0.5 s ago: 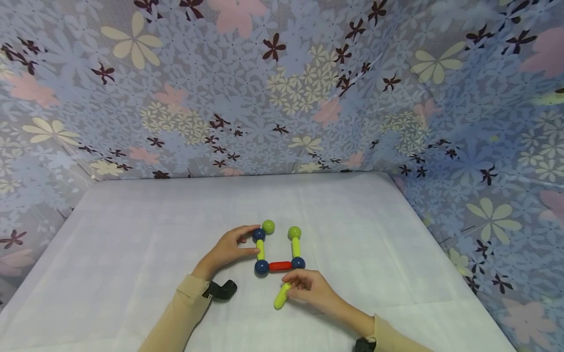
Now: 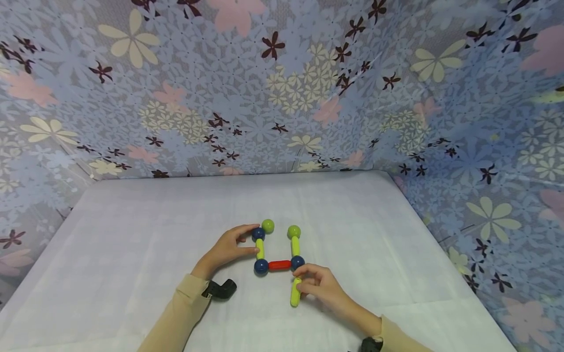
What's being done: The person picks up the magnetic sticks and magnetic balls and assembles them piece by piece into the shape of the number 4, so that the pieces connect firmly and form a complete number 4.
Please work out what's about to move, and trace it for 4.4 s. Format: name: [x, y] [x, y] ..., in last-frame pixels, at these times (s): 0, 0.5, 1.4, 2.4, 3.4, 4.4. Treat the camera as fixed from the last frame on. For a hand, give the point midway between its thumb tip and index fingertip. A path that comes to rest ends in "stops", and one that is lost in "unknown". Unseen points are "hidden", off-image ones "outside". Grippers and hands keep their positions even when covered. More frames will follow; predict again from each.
lime green magnetic stick: [296, 291] [300, 285] [303, 281] stops
right hand: [302, 279] [306, 273] [310, 269] [318, 252] [292, 221] [270, 220]

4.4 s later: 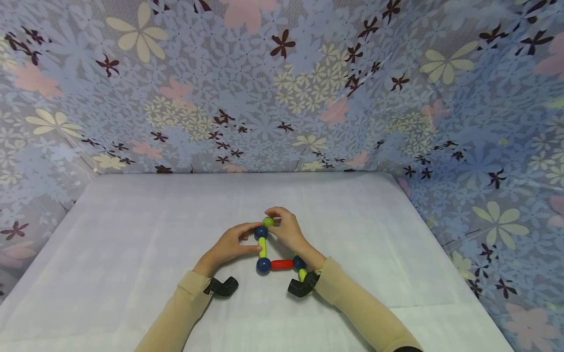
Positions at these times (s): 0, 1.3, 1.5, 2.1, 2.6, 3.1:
green magnetic ball: [269, 222] [279, 230] [285, 238] [303, 267] [308, 288] [308, 302]
right hand: [273, 219] [284, 230] [290, 237] [307, 267] [312, 286] [311, 300]

